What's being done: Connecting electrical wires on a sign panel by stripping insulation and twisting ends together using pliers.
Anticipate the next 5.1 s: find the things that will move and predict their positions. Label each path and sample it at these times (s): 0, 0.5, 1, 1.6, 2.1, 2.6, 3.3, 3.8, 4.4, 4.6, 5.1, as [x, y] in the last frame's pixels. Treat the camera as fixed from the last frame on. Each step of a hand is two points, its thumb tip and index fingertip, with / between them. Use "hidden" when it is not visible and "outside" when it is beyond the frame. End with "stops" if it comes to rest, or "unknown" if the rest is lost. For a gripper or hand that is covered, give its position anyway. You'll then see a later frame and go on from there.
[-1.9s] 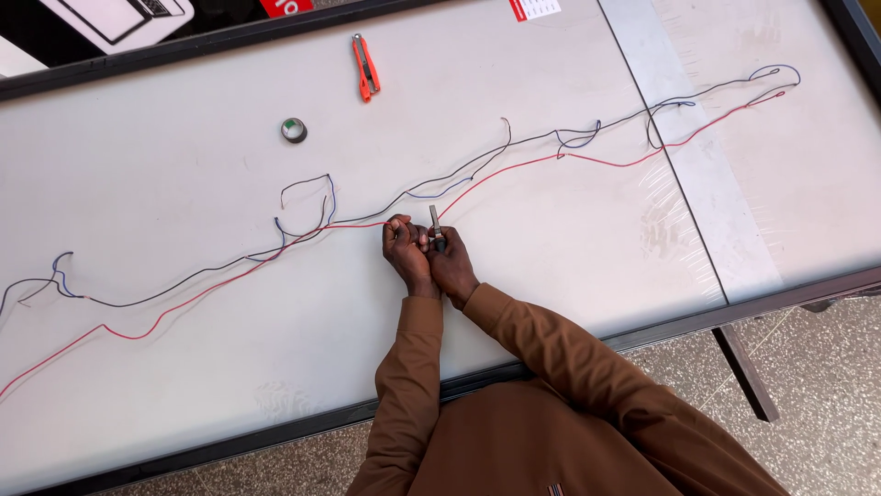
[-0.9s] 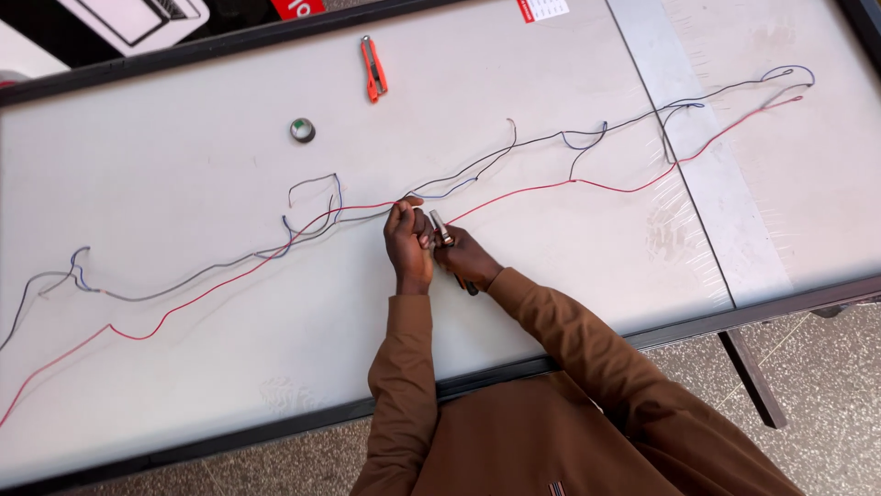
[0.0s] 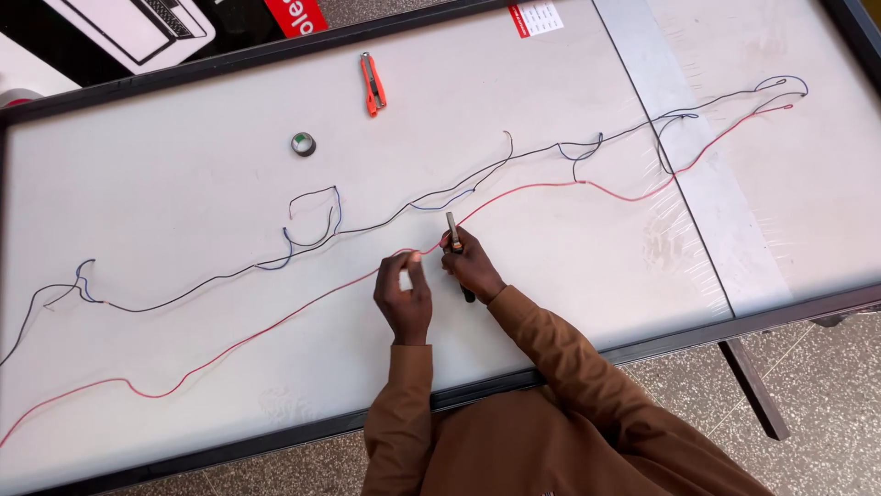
pliers with black and orange handles: [457, 249] [486, 255] [509, 302] stops
long red wire: [427, 251] [459, 252] [436, 237] [442, 237] [450, 241] [461, 235] [472, 248] [454, 239] [454, 235] [453, 234] [460, 244]
left hand: [414, 253]/[417, 253] [474, 255]/[473, 257] [431, 244]/[435, 245] [438, 240]/[438, 244] [449, 243]/[455, 240] [455, 245]/[463, 237] [465, 259]/[477, 252] [455, 237]/[448, 240] [459, 241]/[455, 236] [458, 240]/[455, 237] [459, 244]/[464, 247]
right hand: [445, 264]/[441, 248] [495, 278]/[487, 232] [511, 251]/[503, 205] [480, 274]/[477, 269] [457, 265]/[453, 250] [474, 260]/[464, 245] [481, 249]/[480, 251] [470, 237]/[465, 234] [461, 230]/[456, 227] [462, 228]/[458, 226] [466, 243]/[463, 251]

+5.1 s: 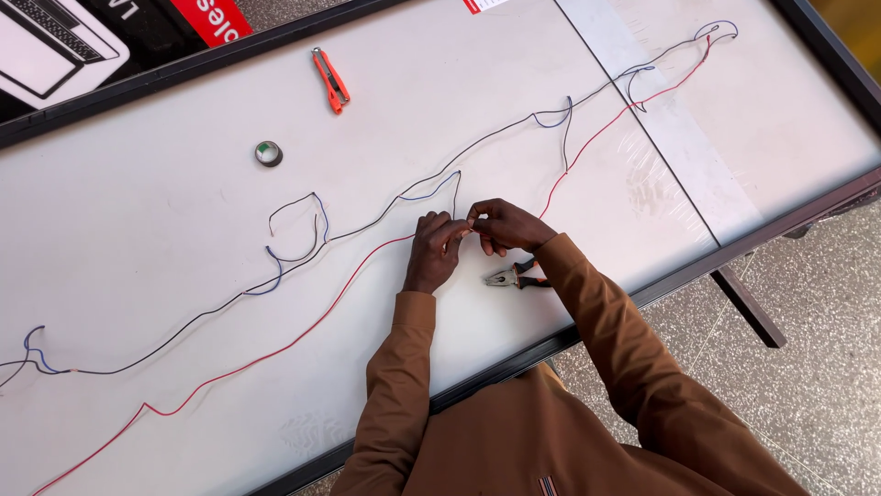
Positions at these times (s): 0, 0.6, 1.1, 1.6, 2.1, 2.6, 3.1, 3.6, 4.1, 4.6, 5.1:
right hand: [471, 225]/[468, 234] [473, 243]/[474, 237] [463, 238]/[465, 236] [479, 223]/[480, 226] [480, 228]/[479, 228] [474, 229]/[475, 230] [484, 238]/[481, 239] [475, 230]/[475, 229] [475, 230]/[477, 215] [477, 232]/[471, 225] [471, 228]/[465, 231]

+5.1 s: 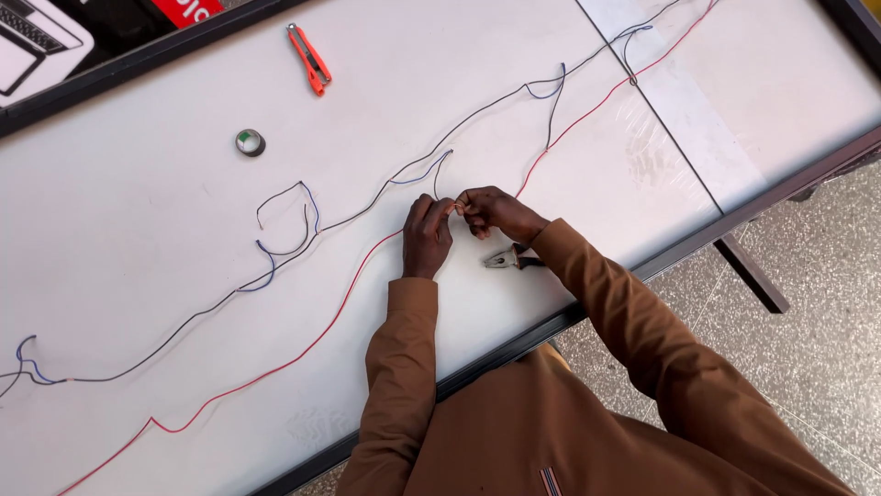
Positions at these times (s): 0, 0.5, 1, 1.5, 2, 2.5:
right hand: [468, 209]/[462, 212] [458, 201]/[461, 214] [459, 207]/[457, 207] [458, 205]/[459, 205] [454, 203]/[453, 199] [460, 196]/[459, 187]

